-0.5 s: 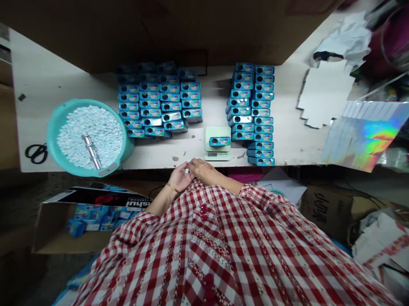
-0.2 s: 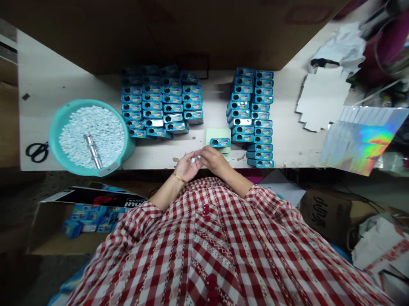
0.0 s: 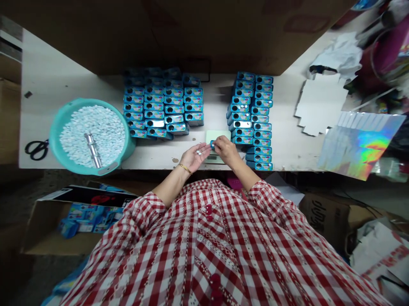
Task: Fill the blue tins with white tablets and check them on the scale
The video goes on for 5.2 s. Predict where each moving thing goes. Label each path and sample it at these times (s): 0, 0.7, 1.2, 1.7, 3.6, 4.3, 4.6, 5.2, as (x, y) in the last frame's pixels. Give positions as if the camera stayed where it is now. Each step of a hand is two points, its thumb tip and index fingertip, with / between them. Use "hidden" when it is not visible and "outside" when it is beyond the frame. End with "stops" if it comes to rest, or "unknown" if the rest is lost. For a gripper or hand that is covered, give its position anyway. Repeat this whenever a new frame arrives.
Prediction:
few white tablets: (199, 152) (187, 172) hidden hidden hidden hidden hidden hidden
handful of white tablets: hidden hidden hidden hidden hidden (196, 155) (198, 153) (187, 164)
left hand: (200, 145)/(206, 143) (189, 164)/(197, 161) (187, 164)/(195, 164) unknown
right hand: (215, 145)/(211, 145) (192, 175)/(189, 173) (189, 177)/(184, 176) (203, 160)/(198, 157) (181, 170)/(179, 166) (198, 159)/(195, 158) (211, 149)/(205, 148) (224, 150)/(219, 149)

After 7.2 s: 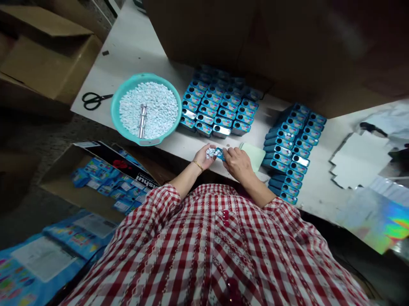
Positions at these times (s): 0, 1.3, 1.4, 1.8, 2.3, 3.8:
blue tin: (222, 154) (256, 161) (256, 161) (256, 161) (254, 160) (188, 131)
handful of white tablets: (211, 153) (201, 161) (200, 161) (201, 161) (192, 163) (199, 160)
left hand: (210, 144)/(214, 146) (202, 153)/(206, 155) (201, 153)/(205, 154) (203, 155)/(206, 154) (193, 156)/(197, 156) (199, 154)/(203, 153)
right hand: (224, 160)/(223, 150) (275, 165)/(282, 157) (282, 166)/(287, 158) (264, 166)/(273, 155) (250, 166)/(260, 153) (273, 169)/(271, 169)

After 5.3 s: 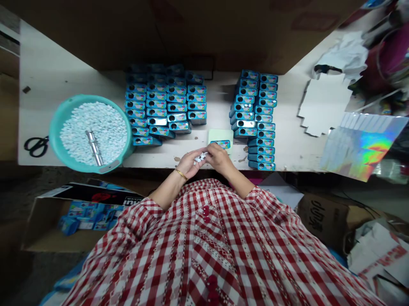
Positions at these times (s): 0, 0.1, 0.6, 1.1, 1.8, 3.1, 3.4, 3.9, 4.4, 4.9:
handful of white tablets: (200, 158) (203, 155) (204, 152) (185, 173) (189, 172) (185, 178) (187, 174) (190, 168) (186, 170) (182, 174)
left hand: (202, 152)/(205, 149) (205, 150)/(208, 147) (205, 147)/(208, 143) (188, 164)/(190, 163) (196, 162)/(197, 164) (186, 168)/(191, 165) (188, 165)/(192, 164) (191, 158)/(199, 156) (188, 162)/(194, 158) (183, 166)/(186, 166)
right hand: (207, 155)/(202, 153) (211, 152)/(206, 151) (213, 151)/(208, 146) (193, 170)/(188, 170) (193, 174)/(190, 173) (192, 178)/(188, 176) (193, 174)/(188, 172) (217, 145)/(213, 145) (234, 139)/(232, 137) (222, 149)/(223, 136)

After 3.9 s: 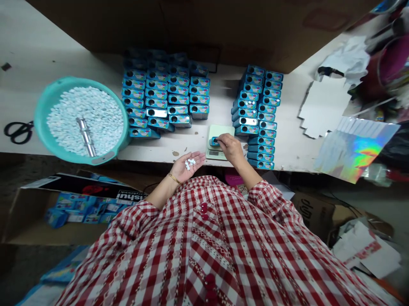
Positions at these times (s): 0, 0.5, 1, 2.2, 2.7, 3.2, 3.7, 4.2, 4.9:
blue tin: (219, 141) (219, 141) (222, 141) (162, 132) stops
blue tin: (263, 165) (263, 165) (263, 165) (260, 165) (237, 162) (217, 142) stops
handful of white tablets: (190, 163) (186, 165) (181, 169) (174, 162) (182, 163) (182, 164) (182, 163) (187, 162) (196, 156)
left hand: (192, 154)/(199, 152) (188, 157)/(194, 153) (183, 161)/(186, 161) (176, 156)/(178, 155) (184, 156)/(187, 155) (183, 157)/(186, 156) (184, 157)/(188, 153) (189, 158)/(193, 152) (195, 146)/(200, 144)
right hand: (219, 141)/(215, 141) (237, 136)/(235, 134) (223, 146)/(226, 132) (261, 170)/(261, 166) (244, 164)/(241, 166) (219, 146)/(212, 143) (233, 144)/(227, 140) (224, 145)/(221, 137) (198, 156)/(194, 148)

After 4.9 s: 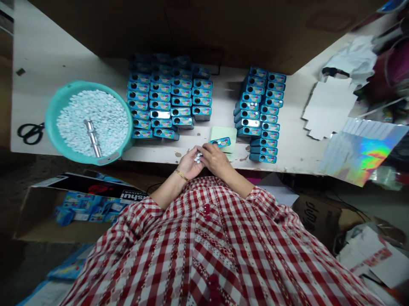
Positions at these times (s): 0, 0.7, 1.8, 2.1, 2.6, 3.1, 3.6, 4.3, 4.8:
handful of white tablets: (198, 157) (211, 142) hidden hidden hidden hidden hidden hidden hidden
left hand: (197, 147)/(203, 145) (215, 145)/(215, 138) (203, 142)/(204, 140) (192, 147)/(193, 144) (196, 146)/(195, 143) (213, 147)/(215, 144) (215, 142)/(214, 140) (207, 149)/(210, 148) (213, 144)/(217, 146)
right hand: (200, 157)/(196, 149) (218, 141)/(214, 141) (227, 113)/(224, 107) (227, 95)/(231, 86) (220, 114)/(216, 115) (221, 143)/(216, 142) (243, 149)/(239, 148) (242, 147)/(239, 144) (244, 155)/(240, 152)

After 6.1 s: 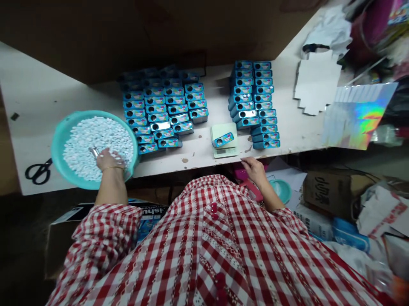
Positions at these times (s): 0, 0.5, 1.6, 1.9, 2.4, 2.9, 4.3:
handful of white tablets: hidden hidden (201, 159) (208, 151) (200, 154) (193, 159) (198, 176)
right hand: (243, 163)/(240, 161) (239, 159)/(236, 158) (205, 164)/(202, 165) (219, 147)/(214, 148) (220, 140)/(216, 140) (239, 126)/(237, 123) (228, 162)/(225, 162)

